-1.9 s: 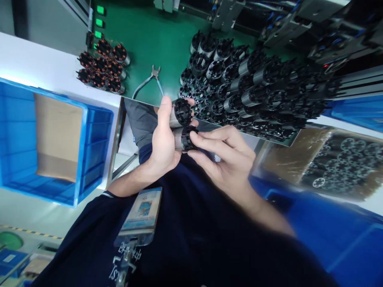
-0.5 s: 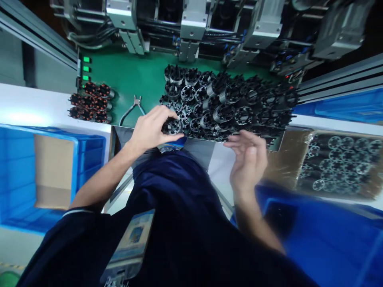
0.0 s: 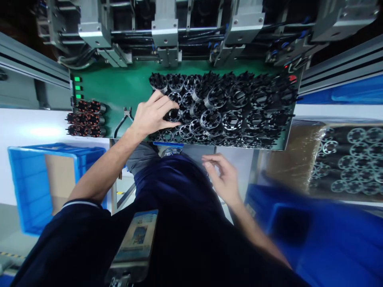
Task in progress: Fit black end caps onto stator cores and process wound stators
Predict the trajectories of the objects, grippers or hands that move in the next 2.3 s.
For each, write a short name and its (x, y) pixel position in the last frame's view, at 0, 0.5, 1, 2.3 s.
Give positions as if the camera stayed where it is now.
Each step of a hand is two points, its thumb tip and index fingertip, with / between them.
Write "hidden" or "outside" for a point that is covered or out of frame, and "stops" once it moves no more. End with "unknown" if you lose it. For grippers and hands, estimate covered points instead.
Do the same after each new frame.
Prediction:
stator core with black end caps: (172, 114) (175, 113) (159, 119) hidden
left hand: (182, 128)/(175, 109) (183, 127)/(177, 109) (166, 124)/(157, 108) (119, 118)/(121, 114)
right hand: (204, 162)/(202, 158) (193, 163)/(190, 159) (174, 179)/(169, 173) (156, 179)/(151, 170)

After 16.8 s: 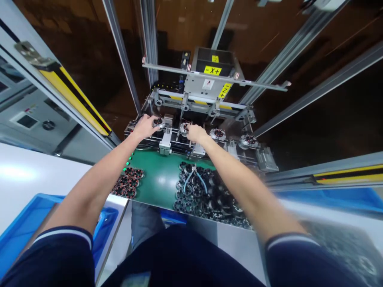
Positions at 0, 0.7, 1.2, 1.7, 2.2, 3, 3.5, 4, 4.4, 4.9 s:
copper-wound stator: (157, 123) (151, 171) (152, 181) stops
copper-wound stator: (186, 128) (165, 166) (155, 169) stops
copper-wound stator: (218, 133) (218, 133) (218, 133) (219, 133) (231, 117) (145, 189) stops
copper-wound stator: (250, 141) (250, 141) (250, 141) (244, 140) (261, 126) (158, 186) stops
stator core with black end caps: hidden hidden hidden hidden hidden hidden (216, 199) (193, 168) (166, 135) (174, 144)
stator core with black end caps: hidden hidden hidden hidden hidden hidden (247, 210) (241, 186) (205, 144) (213, 158)
left hand: (159, 125)/(157, 118) (152, 173)/(149, 171) (161, 174)/(161, 168) (224, 139)/(215, 130) (233, 131)/(221, 124) (153, 193)/(151, 187) (222, 204)/(223, 199) (199, 173)/(192, 156) (174, 137)/(165, 129) (180, 145)/(171, 134)
right hand: (183, 135)/(187, 130) (164, 170)/(165, 162) (194, 160)/(189, 153) (242, 148)/(246, 148) (252, 136)/(259, 141) (170, 203)/(168, 195) (236, 208)/(235, 203) (230, 188)/(236, 173) (198, 146)/(202, 138) (214, 157)/(209, 146)

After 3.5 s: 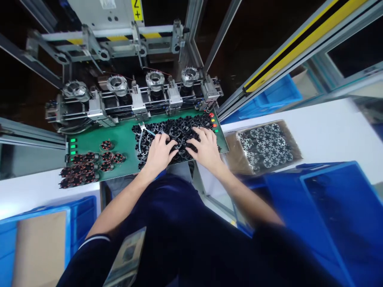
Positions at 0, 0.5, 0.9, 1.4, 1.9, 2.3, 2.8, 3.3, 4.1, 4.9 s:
stator core with black end caps: (169, 146) (119, 125) (92, 103) (78, 107) (84, 142) (90, 150) (94, 127) (92, 103) (120, 168) (84, 174)
stator core with black end caps: (193, 142) (166, 122) (140, 96) (122, 103) (108, 137) (109, 142) (105, 112) (136, 96) (117, 77) (119, 84)
left hand: (175, 147)/(176, 143) (127, 128)/(111, 112) (101, 102)/(88, 96) (72, 103)/(71, 95) (34, 145)/(96, 122) (53, 154)/(103, 132) (80, 126)/(92, 112) (101, 105)/(89, 92) (120, 170)/(120, 161) (68, 181)/(86, 173)
right hand: (187, 145)/(187, 142) (163, 129)/(165, 112) (134, 101)/(137, 90) (115, 101)/(124, 92) (105, 152)/(114, 116) (101, 156)/(119, 118) (96, 118)/(111, 99) (130, 100)/(135, 88) (115, 85)/(111, 65) (122, 97)/(118, 80)

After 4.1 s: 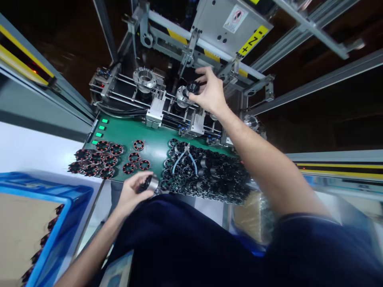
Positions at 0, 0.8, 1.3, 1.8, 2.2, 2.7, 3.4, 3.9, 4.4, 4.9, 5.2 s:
stator core with black end caps: (150, 184) (118, 181) (128, 176) (149, 73) (149, 72) (145, 74) stops
stator core with black end caps: (193, 88) (187, 94) stops
stator core with black end caps: hidden hidden hidden hidden hidden hidden (215, 170) (200, 119) (265, 169) (285, 207) (263, 163)
stator core with black end caps: hidden hidden hidden hidden hidden hidden (233, 175) (240, 135) (323, 193) (331, 223) (312, 188)
left hand: (153, 190)/(149, 173) (108, 193)/(115, 177) (115, 184)/(131, 168) unknown
right hand: (185, 94)/(193, 73) (182, 107)/(186, 88) (114, 196)/(111, 168) (143, 80)/(143, 67) (141, 91)/(145, 68) (186, 118)/(188, 85) (227, 177)/(228, 166) (233, 137)/(239, 130) (357, 214)/(304, 173) (372, 257)/(302, 181) (317, 199)/(293, 164)

